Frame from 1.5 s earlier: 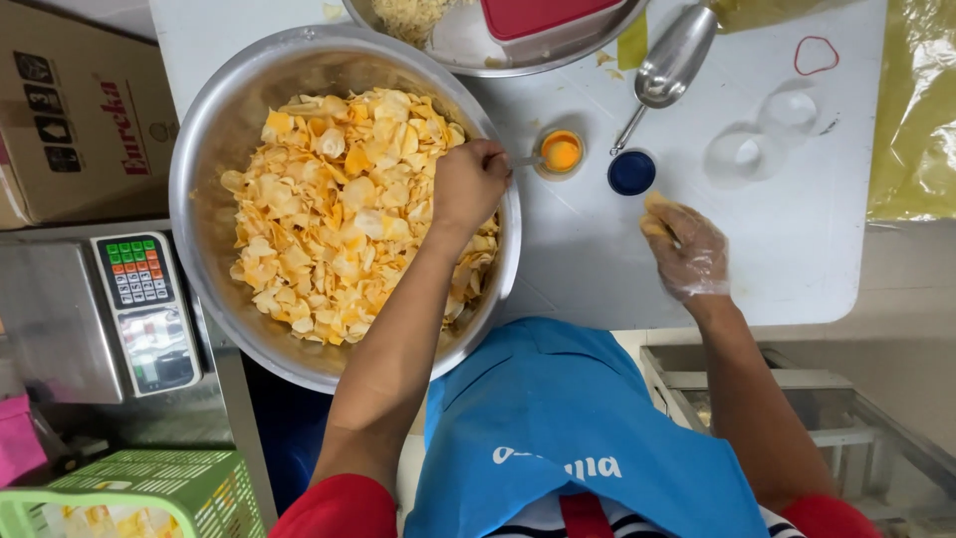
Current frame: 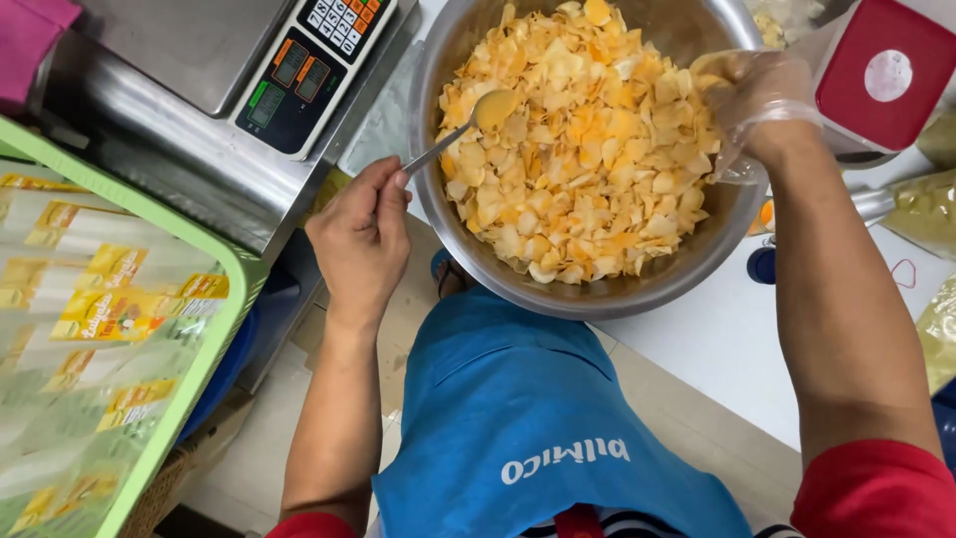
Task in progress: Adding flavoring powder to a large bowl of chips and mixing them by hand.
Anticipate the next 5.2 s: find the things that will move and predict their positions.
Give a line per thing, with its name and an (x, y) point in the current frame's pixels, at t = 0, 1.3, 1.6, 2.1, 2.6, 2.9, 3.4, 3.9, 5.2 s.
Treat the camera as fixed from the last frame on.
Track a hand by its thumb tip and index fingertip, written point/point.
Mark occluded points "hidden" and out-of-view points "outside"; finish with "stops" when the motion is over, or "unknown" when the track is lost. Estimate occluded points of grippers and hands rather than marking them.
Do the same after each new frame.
small metal spoon: (453, 138) (330, 173) (333, 175) (408, 162) (465, 178) (474, 189) (455, 199) (420, 197) (458, 142)
left hand: (400, 175)/(398, 164) (284, 224)/(285, 212) (290, 215)/(289, 203) (350, 190)/(355, 180) (405, 202)/(409, 193) (418, 211)/(422, 204) (401, 226)/(404, 216) (367, 228)/(367, 221) (401, 166)/(402, 154)
right hand: (702, 100)/(696, 86) (530, 121)/(499, 53) (499, 140)/(496, 127) (561, 211)/(562, 201) (553, 251)/(574, 206) (627, 218)/(650, 212) (674, 166)/(698, 148) (640, 97)/(603, 44) (630, 211)/(656, 173)

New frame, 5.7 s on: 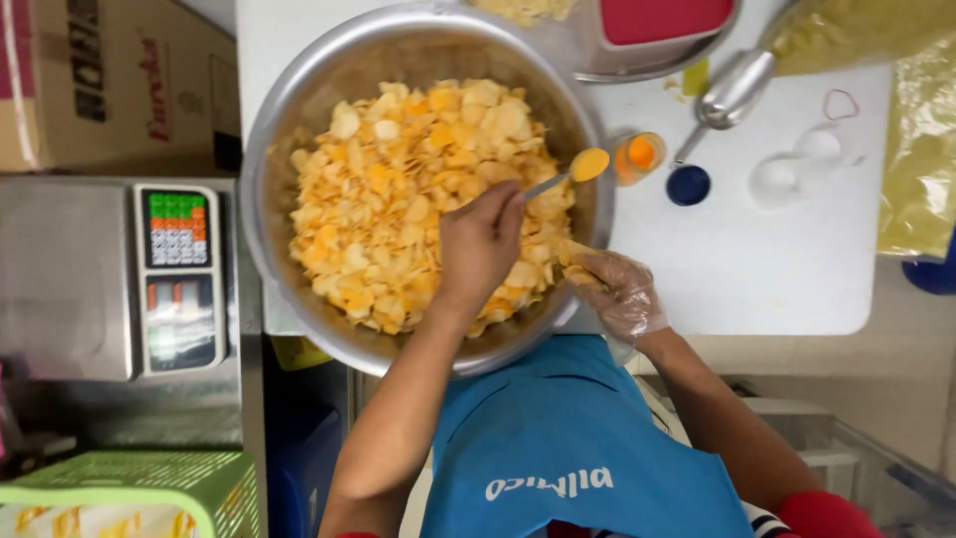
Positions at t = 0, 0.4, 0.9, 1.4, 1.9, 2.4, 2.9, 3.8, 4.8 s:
small metal spoon: (553, 182) (636, 150) (632, 154) (627, 163) (578, 189) (360, 221) (178, 302) (249, 263) (193, 301)
left hand: (520, 203)/(522, 189) (637, 165)/(630, 172) (635, 152)/(630, 153) (602, 170)/(607, 172) (554, 221)/(563, 211) (327, 271)/(334, 253) (153, 356)/(158, 344) (217, 311)/(217, 299) (163, 351)/(167, 337)
right hand: (572, 275)/(573, 256) (698, 258)/(701, 240) (728, 235)/(733, 219) (719, 196)/(715, 186) (634, 140)/(599, 154) (447, 139)/(439, 169) (371, 68)/(387, 70) (540, 85)/(555, 104) (340, 244)/(335, 244)

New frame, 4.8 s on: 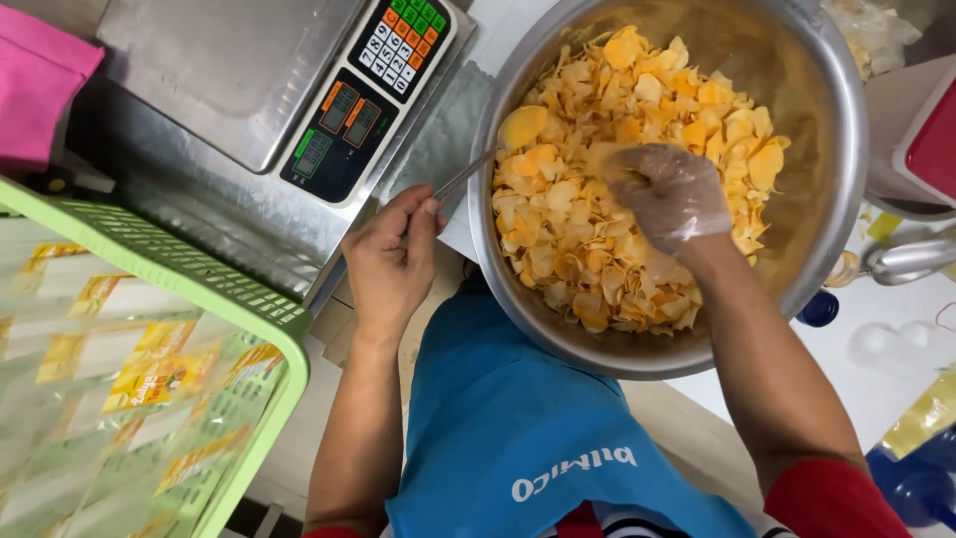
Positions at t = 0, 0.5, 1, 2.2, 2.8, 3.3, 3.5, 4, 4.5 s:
large steel bowl of chips: (666, 179) (666, 179) (666, 179) (666, 179) (626, 164) (590, 204) (618, 253) (645, 260) (662, 255)
small metal spoon: (478, 164) (502, 155) (532, 160) (870, 273) (858, 263) stops
left hand: (427, 202)/(436, 188) (446, 194)/(454, 180) (478, 193)/(484, 179) (866, 294)/(859, 281) (525, 220)/(512, 198) (418, 201)/(420, 193) (418, 220)/(429, 226) (417, 217)/(428, 253) (459, 125)/(451, 172)
right hand: (607, 190)/(597, 185) (541, 181)/(532, 140) (701, 195)/(748, 148) (708, 330)/(732, 293) (759, 260)/(765, 251) (773, 261)/(766, 256) (797, 292)/(769, 309) (885, 332)/(827, 352) (838, 359)/(819, 370)

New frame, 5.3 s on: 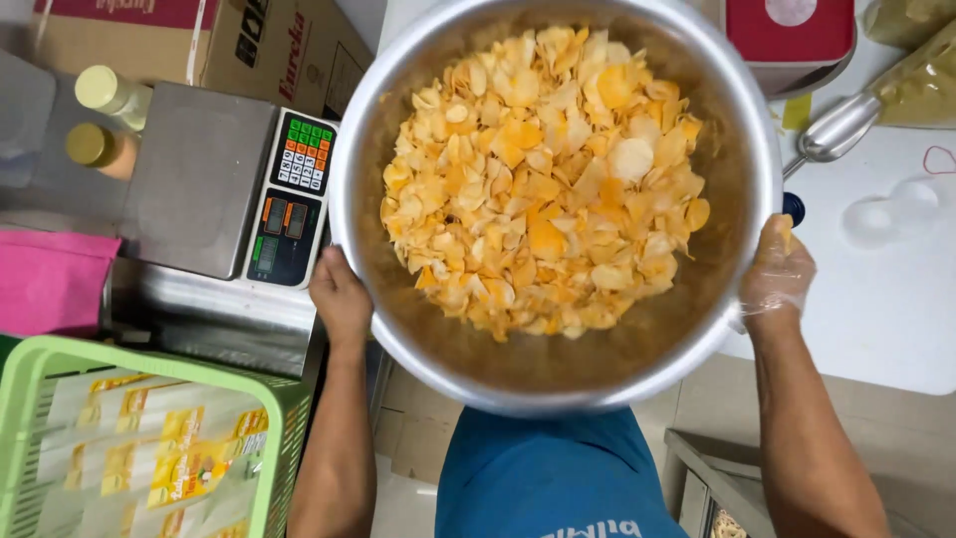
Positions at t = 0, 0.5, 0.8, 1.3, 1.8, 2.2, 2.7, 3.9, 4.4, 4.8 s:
large steel bowl of chips: (554, 188) (546, 186) (530, 171) stops
small metal spoon: (743, 151) (743, 151) (743, 151) (749, 162) (753, 133) (749, 128) (606, 121) (373, 258) (359, 271) (346, 285)
left hand: (330, 249)/(351, 278) (398, 197)/(378, 205) (639, 141)/(625, 116) (736, 171)/(729, 173) (725, 119)/(723, 124) (706, 133)/(717, 125) (553, 136)/(569, 130) (339, 302)/(333, 305) (322, 318)/(316, 323) (305, 330)/(300, 334)
right hand: (781, 214)/(767, 263) (722, 207)/(708, 216) (739, 221)/(702, 245) (822, 303)/(783, 314) (833, 223)/(795, 231) (785, 145)/(739, 149) (643, 107)/(605, 107) (628, 44)/(641, 50) (582, 66)/(601, 71) (455, 160)/(452, 152)

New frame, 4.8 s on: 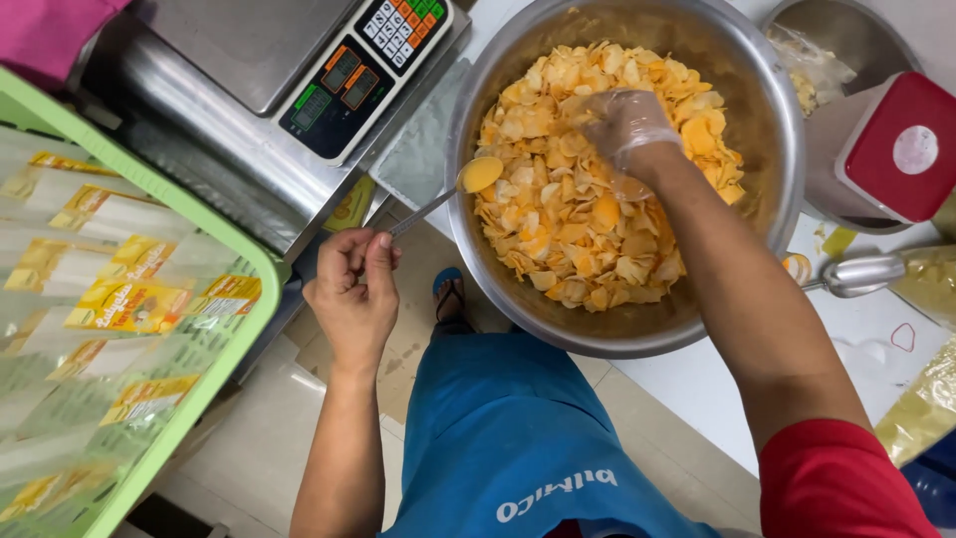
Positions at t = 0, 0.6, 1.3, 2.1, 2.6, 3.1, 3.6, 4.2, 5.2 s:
large steel bowl of chips: (624, 172) (624, 172) (624, 172) (624, 172) (624, 172) (624, 172) (617, 167) (575, 226) (605, 228)
small metal spoon: (435, 205) (413, 196) (483, 190) (784, 224) (797, 265) (797, 253) stops
left hand: (380, 236)/(372, 237) (356, 226)/(348, 222) (428, 206)/(422, 201) (775, 227)/(770, 215) (802, 284)/(814, 263) (569, 189)/(569, 181) (427, 145)/(426, 151) (390, 159)/(399, 183) (430, 97)/(430, 109)
right hand: (583, 125)/(578, 113) (555, 167)/(555, 157) (591, 283)/(586, 237) (644, 280)/(653, 246) (658, 297)/(671, 278) (650, 267)/(641, 253) (785, 264)/(771, 268) (745, 300)/(719, 316) (782, 324)/(741, 341)

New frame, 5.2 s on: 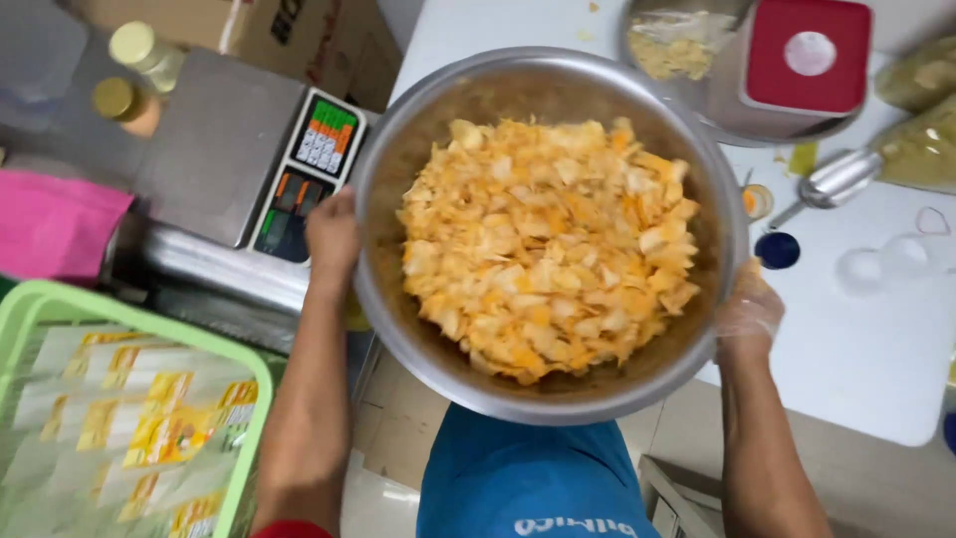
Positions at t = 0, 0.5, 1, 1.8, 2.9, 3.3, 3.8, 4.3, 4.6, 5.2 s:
large steel bowl of chips: (550, 236) (559, 284) (580, 206) (562, 272) (561, 191) stops
left hand: (357, 192)/(366, 201) (354, 231)/(366, 265) (347, 219)/(359, 238) (337, 232)/(353, 263) (395, 212)/(386, 211) (419, 332)/(405, 325) (424, 336)/(428, 338) (720, 168)/(711, 156) (749, 194)/(738, 194) (741, 166)/(741, 172)
right hand: (764, 257)/(739, 289) (758, 278)/(749, 294) (806, 280)/(785, 319) (777, 297)/(783, 315) (719, 234)/(724, 242) (534, 254)/(522, 226) (584, 219)/(576, 173) (601, 290)/(590, 276) (623, 303)/(611, 286) (710, 269)/(705, 252)

